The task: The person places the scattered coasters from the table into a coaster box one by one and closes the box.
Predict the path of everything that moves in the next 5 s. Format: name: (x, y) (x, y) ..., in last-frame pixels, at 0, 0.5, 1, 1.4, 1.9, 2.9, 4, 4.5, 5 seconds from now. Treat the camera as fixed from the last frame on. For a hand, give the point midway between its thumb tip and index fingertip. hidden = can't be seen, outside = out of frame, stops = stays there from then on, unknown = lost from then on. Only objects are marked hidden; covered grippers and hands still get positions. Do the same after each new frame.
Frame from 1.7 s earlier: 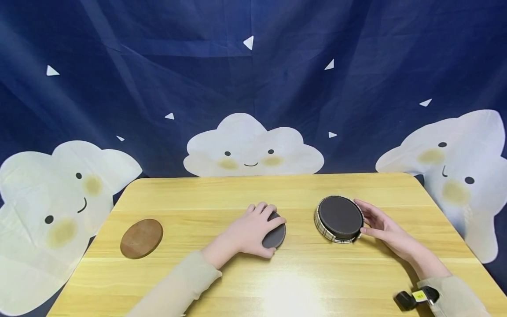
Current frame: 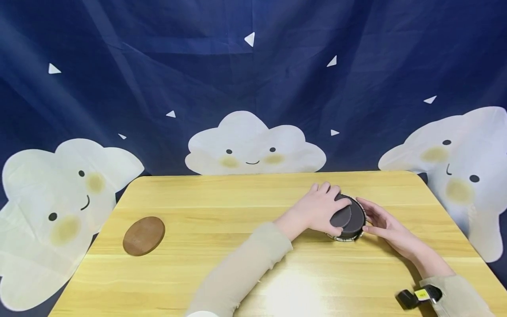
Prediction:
dark round coaster: (337, 213) (346, 215) (348, 215) (348, 215) (348, 215) (343, 213) stops
left hand: (345, 218) (355, 221) (359, 222) (361, 222) (362, 221) (315, 202) (240, 204) (205, 209) (177, 218)

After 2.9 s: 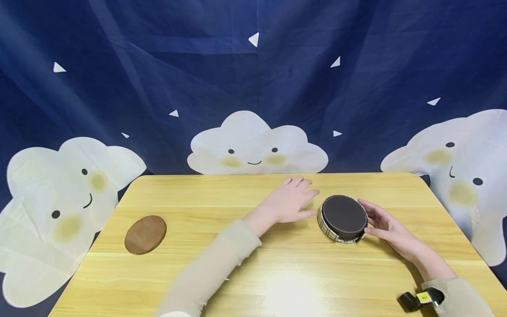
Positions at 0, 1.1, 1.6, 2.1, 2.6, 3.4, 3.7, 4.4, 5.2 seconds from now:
brown round coaster: (146, 234) (146, 234) (146, 234) (146, 234) (149, 233) (154, 232) (155, 232) (159, 230) (186, 222)
left hand: (317, 203) (242, 204) (206, 208) (179, 217) (166, 222) (162, 227) (161, 227) (166, 228) (192, 220)

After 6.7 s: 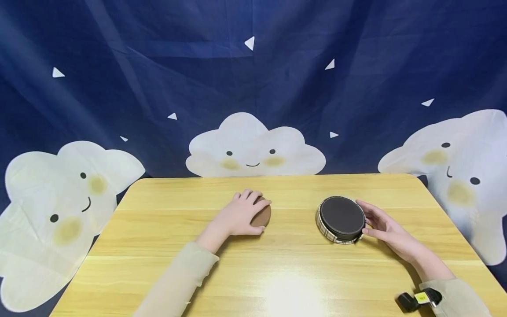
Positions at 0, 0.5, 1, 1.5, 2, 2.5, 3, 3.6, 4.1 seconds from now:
brown round coaster: (257, 214) (283, 216) (307, 216) (329, 214) (343, 216) (348, 216) stops
left hand: (266, 216) (293, 219) (317, 219) (339, 218) (355, 221) (360, 220) (363, 222) stops

